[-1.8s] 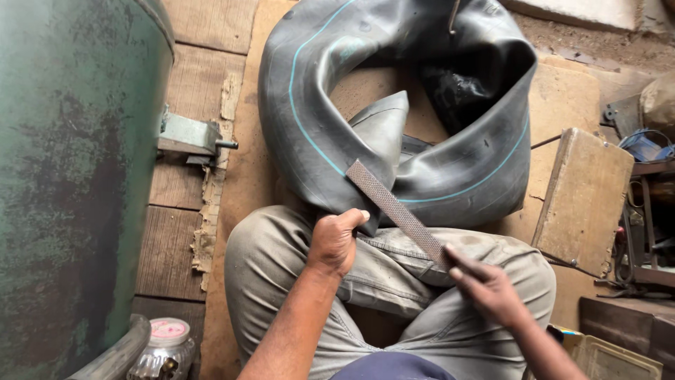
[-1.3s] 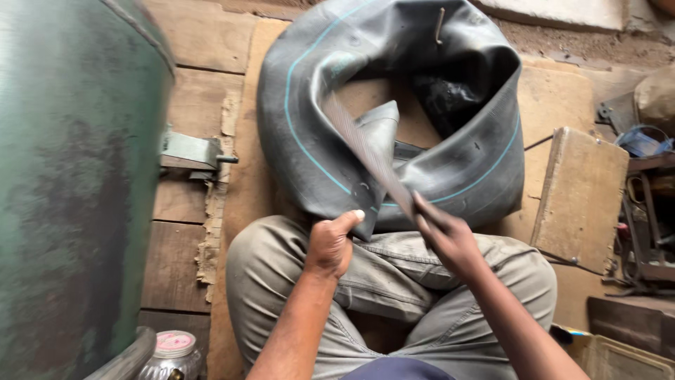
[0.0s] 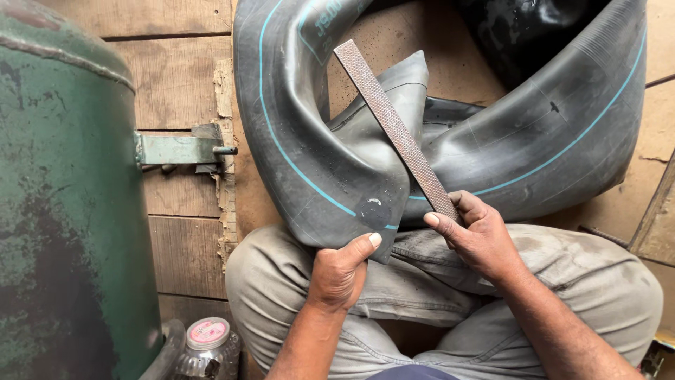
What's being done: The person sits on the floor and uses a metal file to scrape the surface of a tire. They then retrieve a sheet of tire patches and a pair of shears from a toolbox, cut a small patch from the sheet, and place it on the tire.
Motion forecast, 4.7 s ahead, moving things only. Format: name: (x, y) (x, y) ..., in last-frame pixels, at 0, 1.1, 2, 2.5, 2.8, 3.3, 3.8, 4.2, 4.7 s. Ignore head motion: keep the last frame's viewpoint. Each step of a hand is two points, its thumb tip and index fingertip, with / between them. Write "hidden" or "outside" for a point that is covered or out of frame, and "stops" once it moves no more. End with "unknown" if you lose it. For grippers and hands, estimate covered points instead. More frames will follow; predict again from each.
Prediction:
flat metal file: (397, 131) (377, 139) (360, 149) (361, 144) (354, 142) (358, 136) (370, 134) (413, 172) (321, 66)
black rubber tire inner tube: (485, 153) (483, 159) (479, 162) (480, 159) (480, 163) (474, 160) (463, 154) (478, 150) (488, 148)
left hand: (373, 241)/(367, 207) (368, 238)/(361, 206) (371, 240)/(367, 210) (369, 231)/(367, 204) (366, 235)/(365, 206) (358, 222)/(358, 195) (335, 184)/(333, 167) (350, 186)/(349, 181) (354, 184)/(354, 176)
right hand: (431, 218)/(435, 210) (416, 220)/(421, 215) (408, 225)/(415, 221) (406, 218)/(409, 213) (402, 219)/(406, 211) (398, 206)/(400, 198) (420, 197)/(411, 182) (479, 245)/(474, 205) (398, 161)/(396, 125)

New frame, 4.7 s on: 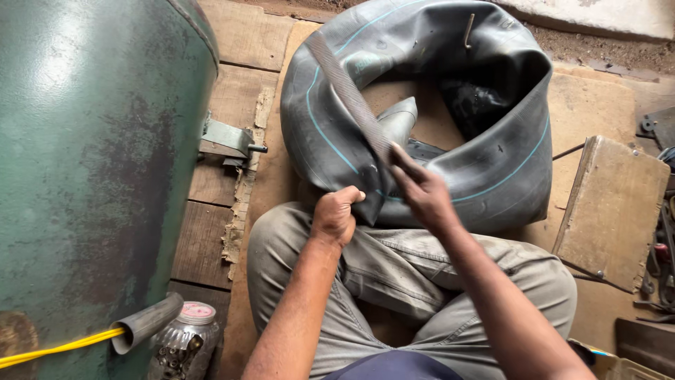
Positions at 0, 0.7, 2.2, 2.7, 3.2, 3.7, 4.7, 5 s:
flat metal file: (353, 101) (377, 131) (389, 183) (404, 193) (375, 118) (358, 90) (390, 188) (377, 90)
right hand: (396, 174)/(397, 152) (416, 191)/(417, 167) (425, 240)/(424, 213) (446, 242)/(442, 217) (417, 185)/(417, 165) (388, 153)/(392, 131) (422, 243)/(423, 219) (403, 164)/(405, 142)

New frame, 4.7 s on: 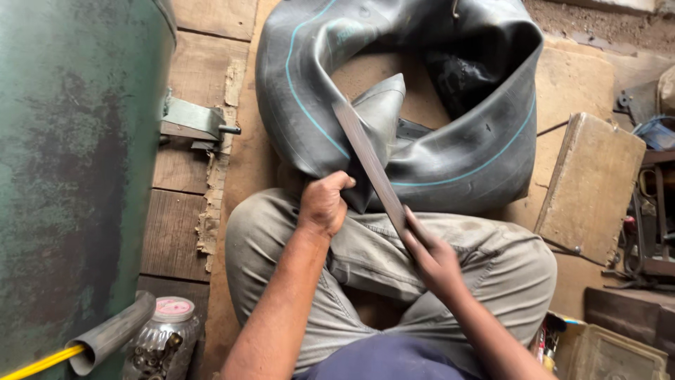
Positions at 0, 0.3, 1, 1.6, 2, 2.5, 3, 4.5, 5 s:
flat metal file: (373, 169) (358, 62) (493, 165) (373, 176) (626, 232) (452, 148) (438, 143) (432, 116) (412, 140)
black rubber tire inner tube: (435, 158) (449, 154) (432, 159) (433, 160) (433, 157) (425, 161) (422, 155) (412, 153) (431, 154)
left hand: (349, 179)/(349, 172) (347, 177)/(347, 165) (348, 175)/(352, 171) (320, 142)/(333, 140) (315, 137)/(324, 134) (311, 135)/(320, 131) (313, 133)/(326, 137) (318, 132)/(344, 149) (313, 153)/(326, 152)
right hand: (407, 225)/(407, 200) (387, 144)/(389, 120) (507, 144)/(476, 145) (385, 228)/(389, 247) (518, 216)/(485, 221) (408, 234)/(410, 243) (416, 217)/(422, 229) (415, 182)/(422, 191) (405, 201)/(412, 207)

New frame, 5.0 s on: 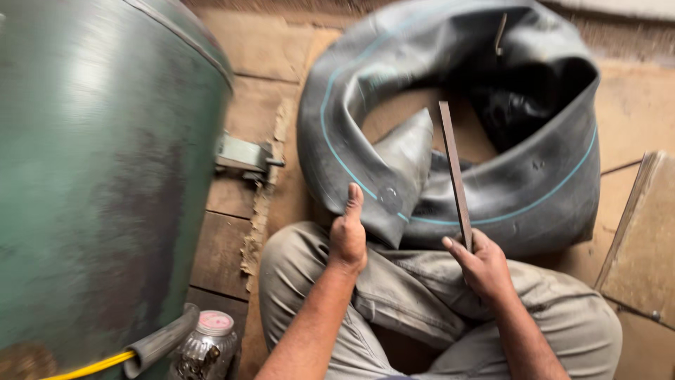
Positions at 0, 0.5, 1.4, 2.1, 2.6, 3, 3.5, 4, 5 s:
flat metal file: (457, 177) (437, 181) (427, 219) (409, 179) (379, 124) (410, 209) (430, 234) (407, 167) (370, 124)
left hand: (351, 190)/(366, 187) (355, 190)/(375, 199) (379, 206)/(378, 201) (386, 208)/(387, 204) (385, 206)/(387, 196) (384, 203)/(386, 199) (381, 204)/(380, 199) (382, 209)/(382, 205) (385, 202)/(385, 198)
right hand: (448, 241)/(455, 247) (439, 246)/(447, 243) (471, 286)/(471, 303) (454, 242)/(460, 265) (419, 195)/(418, 215) (446, 269)/(448, 279) (470, 282)/(473, 304) (449, 235)/(452, 250) (407, 185)/(408, 209)

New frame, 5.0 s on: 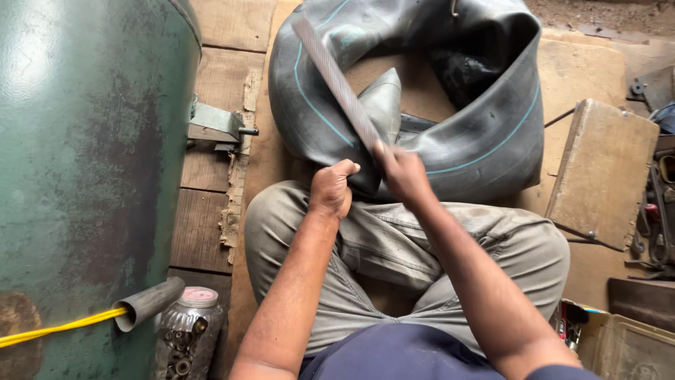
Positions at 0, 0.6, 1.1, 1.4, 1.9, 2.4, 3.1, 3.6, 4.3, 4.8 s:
flat metal file: (340, 84) (337, 96) (371, 152) (365, 90) (341, 77) (377, 160) (352, 133) (383, 177) (350, 127) (391, 185)
left hand: (358, 162)/(358, 157) (349, 162)/(346, 155) (354, 167)/(349, 169) (361, 167)/(364, 165) (367, 171)/(367, 169) (370, 181)/(372, 181) (365, 184)/(367, 176) (363, 185)/(362, 178) (363, 180)/(365, 162) (368, 184)/(371, 178)
right hand: (378, 141)/(380, 166) (380, 153)/(384, 172) (405, 196)/(411, 219) (405, 143)/(410, 166) (381, 135)/(388, 157) (407, 214)/(409, 236) (390, 197)/(396, 218) (420, 232)/(416, 250) (389, 184)/(390, 206) (423, 225)/(421, 246)

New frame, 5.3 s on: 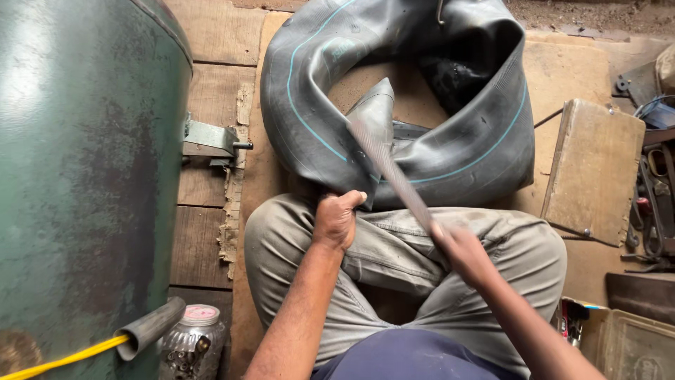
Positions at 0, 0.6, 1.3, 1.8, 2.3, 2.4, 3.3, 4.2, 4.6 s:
flat metal file: (392, 174) (376, 162) (390, 188) (378, 121) (355, 90) (374, 109) (381, 183) (369, 85) (374, 154)
right hand: (425, 218)/(429, 242) (418, 208)/(425, 230) (426, 231)/(429, 254) (406, 179)/(413, 199) (385, 158)/(384, 184) (401, 174)/(401, 200) (407, 232)/(403, 257) (395, 153)/(391, 181) (400, 213)/(396, 238)

